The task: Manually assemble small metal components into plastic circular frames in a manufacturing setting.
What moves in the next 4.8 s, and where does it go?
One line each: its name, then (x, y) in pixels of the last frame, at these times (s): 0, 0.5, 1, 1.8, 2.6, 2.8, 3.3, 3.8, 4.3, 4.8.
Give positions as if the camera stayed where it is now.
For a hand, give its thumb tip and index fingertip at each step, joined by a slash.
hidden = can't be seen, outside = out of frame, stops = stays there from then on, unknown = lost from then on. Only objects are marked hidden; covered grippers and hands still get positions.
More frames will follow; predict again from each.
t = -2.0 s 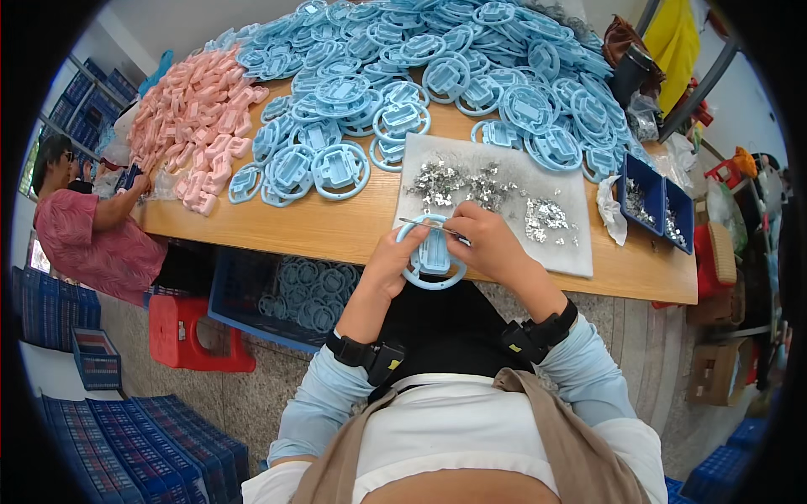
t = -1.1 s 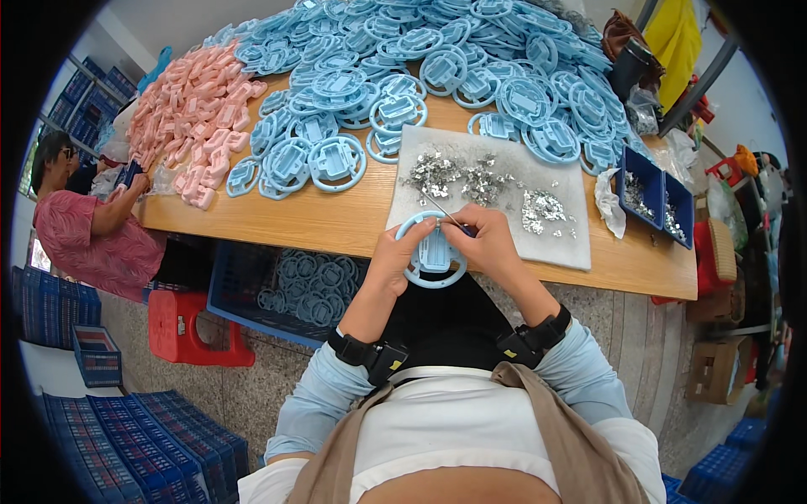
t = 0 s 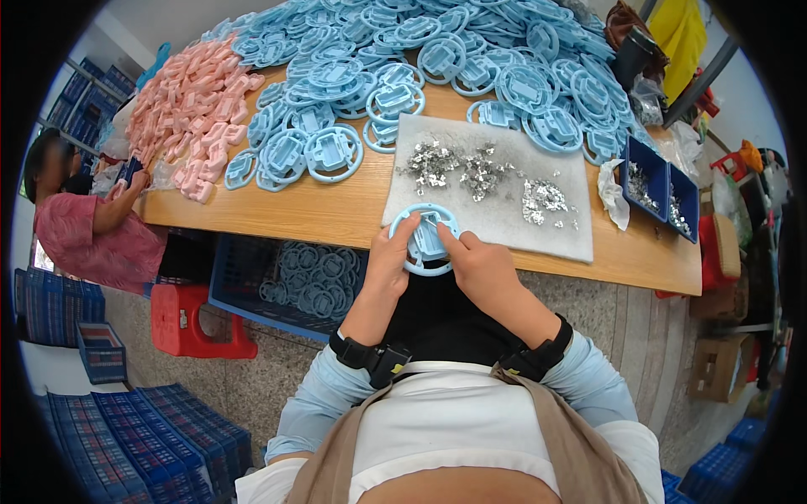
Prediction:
light blue plastic circular frame: (425, 239) (422, 235) (437, 257) (421, 234) (420, 230) (429, 230) (438, 232) (437, 234) (438, 236) (442, 244)
small screwdriver with dark handle: hidden hidden (461, 220) (517, 193) (515, 194) (503, 203) (461, 212) (447, 210) (456, 218) (479, 210)
left hand: (418, 217)/(421, 216) (421, 227)/(421, 216) (436, 253)/(437, 238) (401, 220)/(409, 214) (403, 220)/(408, 210) (415, 220)/(418, 208) (425, 213)/(432, 209) (429, 219)/(433, 214) (432, 225)/(434, 215) (429, 233)/(434, 220)
right hand: (459, 257)/(441, 229) (445, 254)/(434, 225) (449, 241)/(448, 219) (518, 205)/(519, 199) (513, 205)/(510, 197) (505, 206)/(501, 200) (457, 218)/(459, 211) (454, 223)/(455, 214) (459, 230)/(458, 217) (455, 230)/(455, 207)

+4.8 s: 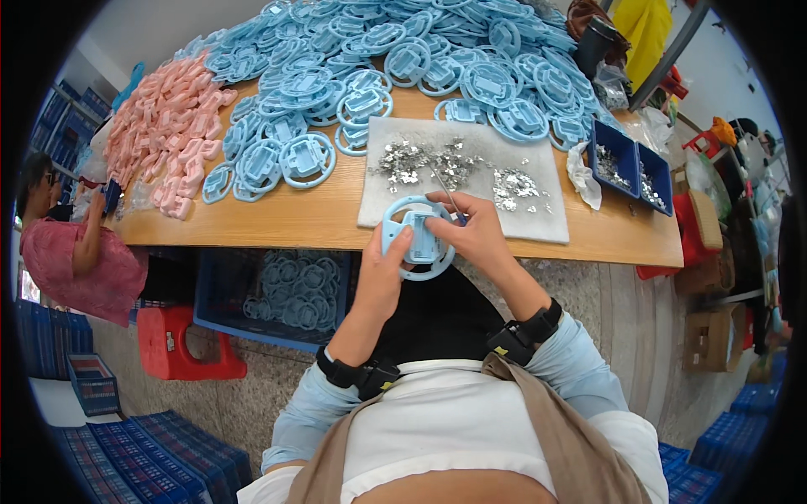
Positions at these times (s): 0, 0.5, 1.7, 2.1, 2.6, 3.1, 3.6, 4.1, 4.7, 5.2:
light blue plastic circular frame: (419, 238) (430, 255) (435, 239) (435, 237) (435, 238) (436, 240) (435, 238) (430, 236) (354, 272) (276, 296)
small screwdriver with dark handle: (451, 202) (454, 221) (415, 219) hidden hidden hidden hidden hidden (379, 243) (383, 219)
left hand: (405, 228)/(409, 216) (422, 235)/(432, 235) (422, 215)/(433, 216) (421, 212)/(432, 213) (421, 212)/(431, 214) (420, 214)/(430, 217) (422, 211)/(432, 214) (416, 212)/(424, 211) (327, 260)/(338, 253) (269, 298)/(260, 292)
right hand: (430, 223)/(428, 201) (445, 241)/(442, 218) (442, 228)/(440, 217) (464, 238)/(454, 212) (461, 252)/(448, 228) (462, 255)/(448, 228) (462, 260)/(449, 228) (459, 245)/(449, 218) (368, 255)/(360, 254) (324, 208)/(334, 203)

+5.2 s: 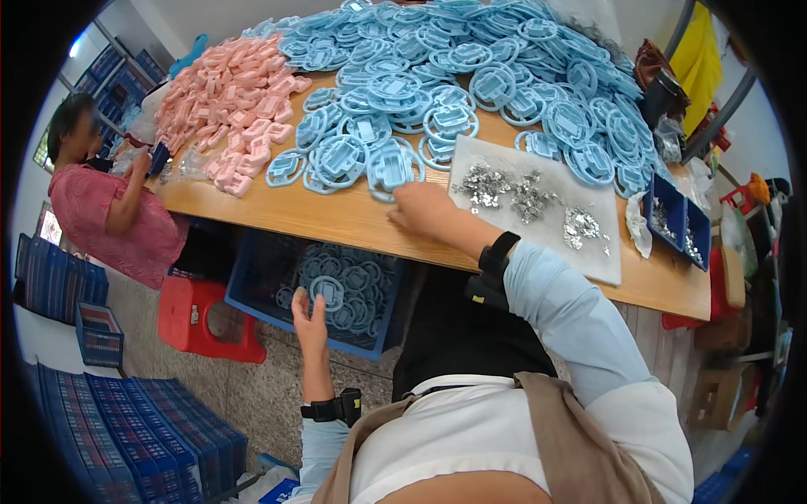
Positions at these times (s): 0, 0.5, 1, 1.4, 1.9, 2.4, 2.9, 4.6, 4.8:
light blue plastic circular frame: (395, 169) (396, 239) (407, 252) (435, 217) (435, 217) (435, 217) (435, 217) (435, 217) (445, 217)
small screwdriver with dark handle: (459, 237) (464, 216) (467, 199) (515, 231) (520, 231) (515, 233) (510, 236) (525, 234) (535, 236)
left hand: (320, 294)/(310, 286) (402, 265)/(399, 261) (390, 257)/(394, 247) (411, 199)/(402, 190) (500, 261)/(510, 237) (500, 256)/(510, 232) (498, 261)/(503, 235) (500, 254)/(495, 251) (469, 239)/(444, 200)
right hand: (395, 215)/(405, 212) (407, 243)/(407, 239) (474, 213)/(479, 212) (520, 244)/(519, 237) (520, 242)/(520, 239) (515, 246)/(516, 243) (511, 248)/(513, 243) (510, 251)/(509, 251) (515, 246)/(516, 245)

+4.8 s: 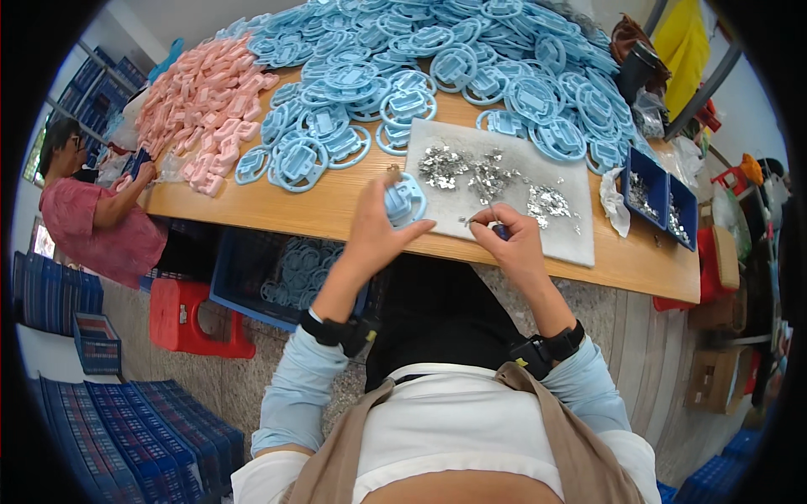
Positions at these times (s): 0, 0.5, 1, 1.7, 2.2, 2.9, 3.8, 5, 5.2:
light blue plastic circular frame: (402, 202) (440, 220) (455, 234) (453, 236) (456, 235) (457, 237) (459, 230) stops
small screwdriver with dark handle: (494, 217) (496, 208) (474, 205) (449, 214) (449, 214) (462, 209) (479, 198) hidden hidden
left hand: (426, 223)/(399, 184) (437, 255)/(423, 177) (456, 262)/(444, 198) (455, 257)/(453, 213) (457, 257)/(454, 216) (459, 256)/(454, 215) (463, 243)/(453, 199) (462, 239)/(448, 202) (461, 242)/(446, 207)
right hand: (472, 229)/(475, 228) (475, 217)/(475, 211) (466, 219)/(465, 209) (466, 223)/(470, 222) (464, 226)/(469, 224) (463, 215)/(461, 211) (480, 213)/(475, 194) (472, 252)/(463, 217) (473, 255)/(461, 223)

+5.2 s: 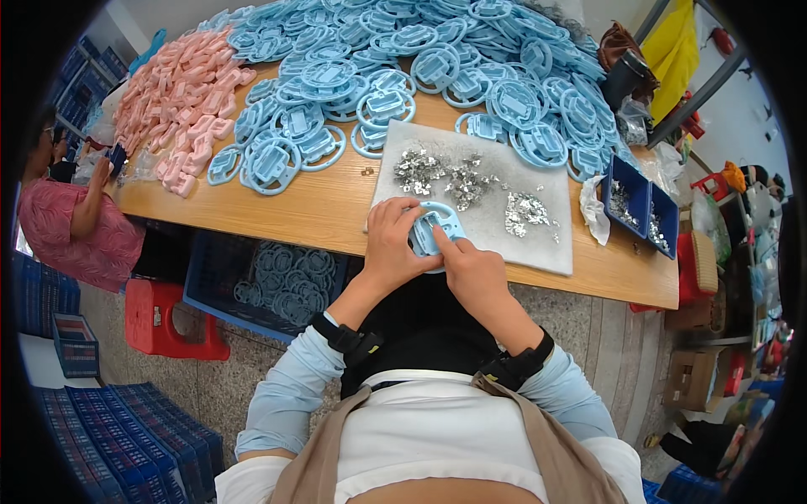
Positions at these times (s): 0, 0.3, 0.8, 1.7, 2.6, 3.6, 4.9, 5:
light blue plastic circular frame: (434, 234) (438, 234) (415, 211) (405, 218) (449, 231) (420, 243) (432, 238) (430, 235)
small screwdriver with dark handle: hidden hidden hidden hidden hidden (503, 227) (431, 236) hidden
left hand: (437, 249)/(424, 213) (440, 250)/(425, 213) (417, 225)/(408, 197) (410, 237)/(391, 188) (448, 229)/(452, 212) (407, 235)/(409, 228) (429, 233)/(426, 220) (419, 221)/(420, 212)
right hand: (450, 262)/(438, 230) (449, 265)/(442, 233) (415, 242)/(419, 238) (450, 223)/(462, 203) (467, 221)/(470, 199) (515, 235)/(510, 230) (443, 236)/(441, 219) (444, 232)/(443, 209)

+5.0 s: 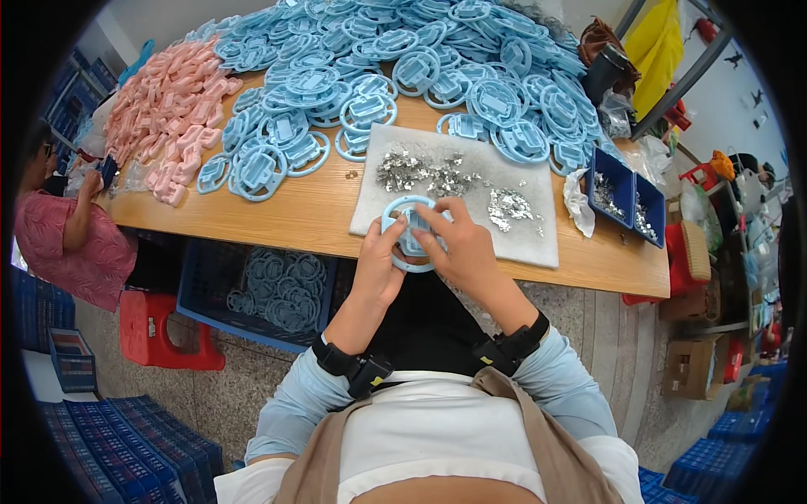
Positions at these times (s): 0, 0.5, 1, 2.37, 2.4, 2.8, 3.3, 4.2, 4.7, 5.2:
light blue plastic circular frame: (414, 233) (411, 232) (412, 234) (417, 248) (415, 248) (411, 250) (412, 252) (432, 238) (421, 246) (414, 226)
small screwdriver with dark handle: hidden hidden hidden (495, 180) (496, 172) (469, 169) (479, 167) (451, 213) hidden hidden
left hand: (403, 220)/(404, 211) (398, 217)/(404, 212) (398, 219)/(403, 215) (402, 226)/(410, 224) (403, 226)/(410, 224) (402, 231)/(407, 230) (405, 229)/(406, 221) (418, 207)/(422, 199) (409, 218)/(408, 205) (399, 214)/(407, 198)
right hand: (428, 229)/(425, 207) (438, 246)/(419, 221) (436, 255)/(419, 224) (479, 198)/(474, 191) (489, 188)/(486, 180) (481, 175)/(482, 176) (478, 171)/(477, 168) (440, 219)/(440, 210) (428, 230)/(432, 215) (431, 223)/(437, 183)

